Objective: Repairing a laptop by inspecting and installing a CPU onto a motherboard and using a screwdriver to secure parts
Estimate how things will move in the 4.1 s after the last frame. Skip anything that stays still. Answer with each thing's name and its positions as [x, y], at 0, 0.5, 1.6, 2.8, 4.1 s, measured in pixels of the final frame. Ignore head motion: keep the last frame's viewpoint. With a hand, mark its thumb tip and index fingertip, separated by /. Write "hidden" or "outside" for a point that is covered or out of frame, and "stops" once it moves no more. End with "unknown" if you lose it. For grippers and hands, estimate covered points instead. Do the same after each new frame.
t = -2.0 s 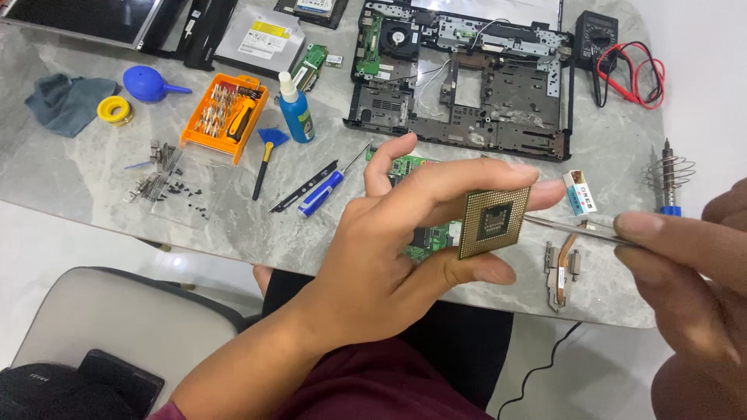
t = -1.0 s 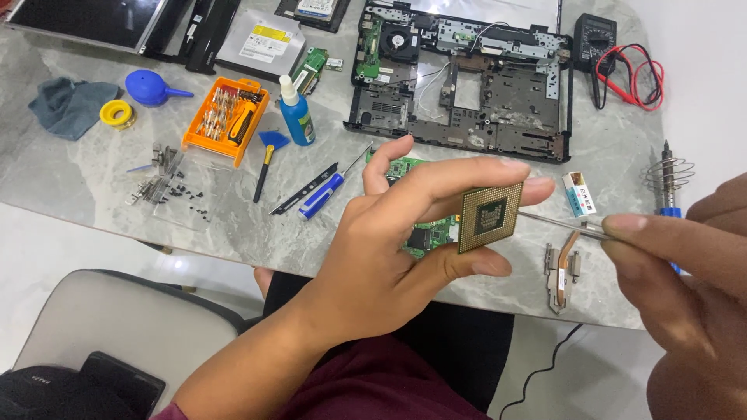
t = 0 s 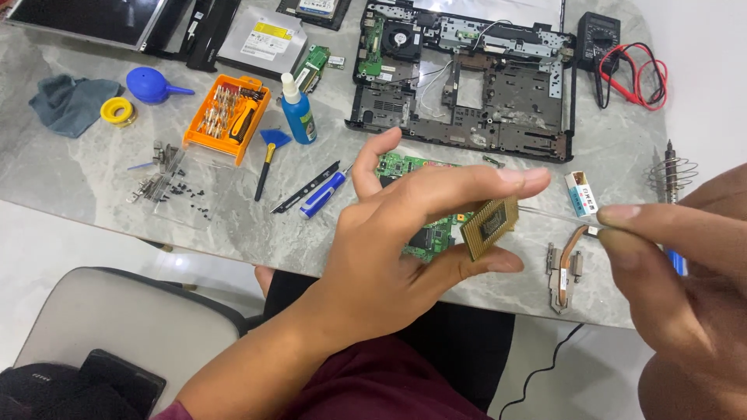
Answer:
square CPU chip: [489, 228] [489, 226] [489, 228] [483, 226] [252, 202]
metal tweezers: [567, 219] [565, 220] [566, 218] [560, 218] [307, 160]
left hand: [517, 264]/[510, 185] [518, 247]/[510, 185] [520, 250]/[514, 185] [514, 251]/[503, 183] [275, 210]/[247, 181]
right hand: [616, 231]/[613, 208] [608, 233]/[614, 216] [606, 232]/[611, 211] [603, 227]/[608, 207] [299, 154]/[298, 152]

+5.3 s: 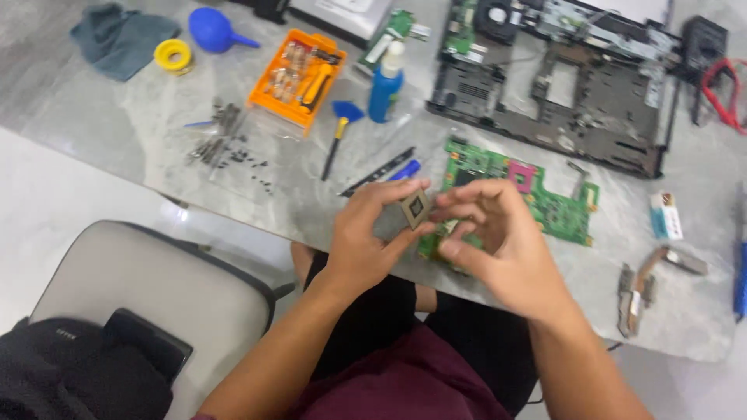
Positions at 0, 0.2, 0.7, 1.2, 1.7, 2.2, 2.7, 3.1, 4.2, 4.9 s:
square CPU chip: [416, 208] [486, 236] [548, 257] [586, 280] [552, 285] [544, 180] [531, 171] stops
left hand: [434, 224]/[417, 178] [500, 257]/[496, 213] [556, 291]/[568, 236] [584, 316]/[586, 245] [548, 298]/[556, 254] [535, 198]/[573, 149] [521, 191]/[554, 147] [519, 192]/[542, 147] [517, 188]/[524, 161] [517, 187]/[532, 143]
right hand: [441, 251]/[460, 194] [472, 267]/[510, 225] [541, 285]/[565, 248] [616, 300]/[576, 255] [578, 305]/[541, 263] [685, 150]/[718, 133] [593, 136]/[599, 129] [535, 198]/[546, 162] [531, 196]/[539, 167] [534, 193]/[541, 167]

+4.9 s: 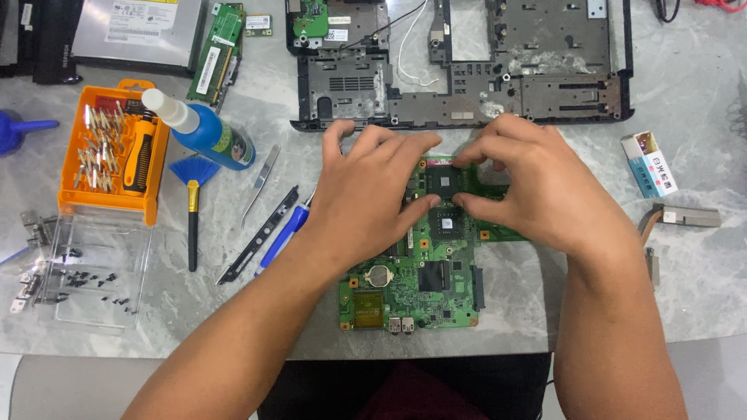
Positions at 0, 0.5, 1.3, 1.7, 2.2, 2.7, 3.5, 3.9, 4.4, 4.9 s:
square CPU chip: [444, 181] [442, 164] [446, 185] stops
left hand: [437, 200]/[435, 140] [440, 192]/[426, 154] [419, 167]/[421, 143] [414, 172]/[422, 153] [417, 174]/[421, 157] [416, 178]/[423, 160] [415, 180]/[427, 171] [415, 180]/[427, 171] [412, 183]/[426, 160] [412, 184]/[427, 157]
right hand: [460, 202]/[456, 168] [455, 190]/[458, 139] [440, 208]/[442, 180] [439, 209]/[440, 185] [443, 209]/[439, 185] [443, 209]/[440, 184] [453, 204]/[455, 168] [454, 205]/[449, 173] [457, 204]/[455, 173] [459, 205]/[457, 175]

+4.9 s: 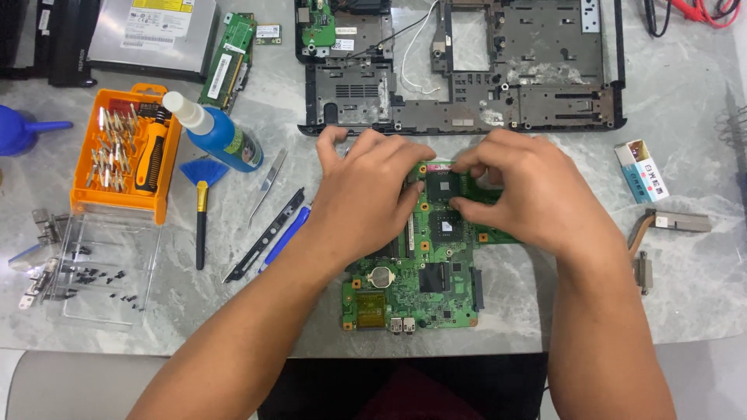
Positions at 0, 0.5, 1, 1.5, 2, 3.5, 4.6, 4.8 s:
square CPU chip: [444, 186] [444, 186] [444, 185] [444, 186] [445, 186] [447, 186] [486, 171] [484, 178]
left hand: [414, 185]/[430, 160] [435, 207]/[432, 171] [432, 208]/[434, 162] [432, 208]/[434, 162] [433, 209]/[433, 169] [431, 214]/[431, 184] [477, 205]/[469, 147] [480, 207]/[471, 149]
right hand: [459, 207]/[458, 177] [457, 212]/[451, 171] [456, 210]/[456, 174] [458, 205]/[457, 177] [455, 209]/[461, 181] [461, 213]/[461, 167] [512, 185]/[474, 162] [514, 190]/[469, 161]

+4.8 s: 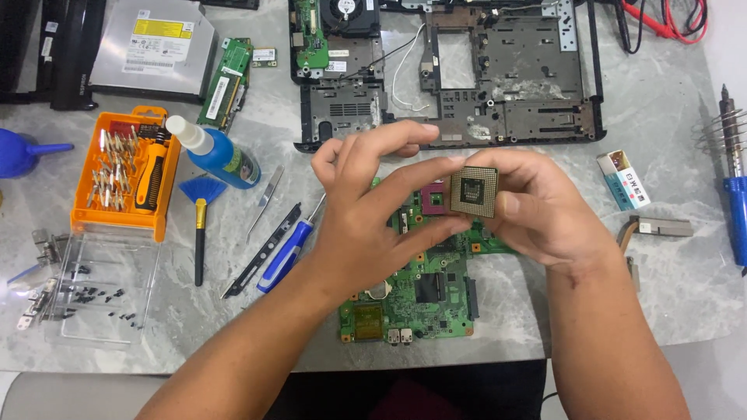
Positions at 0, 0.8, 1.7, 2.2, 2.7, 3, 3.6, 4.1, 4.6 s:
square CPU chip: [473, 191] [463, 199] [462, 189] [442, 187] [431, 168] [438, 181] [441, 198] stops
left hand: [470, 218]/[459, 164] [438, 193]/[451, 168] [462, 217]/[452, 158] [437, 186]/[440, 182] [422, 163]/[421, 193] [417, 169]/[421, 145] [426, 216]/[423, 187] stops
right hand: [500, 201]/[458, 175] [494, 209]/[445, 196] [486, 207]/[453, 182] [475, 192]/[459, 187] [419, 192]/[454, 160] [451, 209]/[449, 165] [457, 225]/[447, 184] [451, 220]/[447, 186] [455, 219]/[456, 182]

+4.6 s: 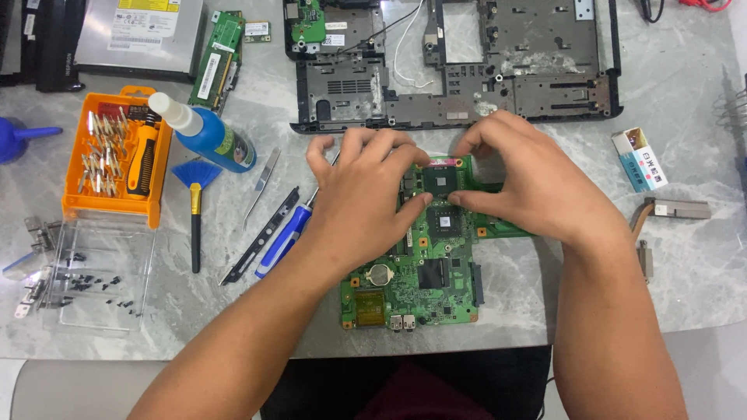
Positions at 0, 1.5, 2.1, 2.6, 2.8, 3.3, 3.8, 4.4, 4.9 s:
left hand: [427, 199]/[422, 167] [390, 132]/[398, 78] [496, 127]/[492, 17] unknown
right hand: [459, 203]/[460, 164] [581, 115]/[557, 156] [557, 254]/[595, 56] [561, 82]/outside [577, 55]/outside [509, 279]/[535, 242] outside outside outside

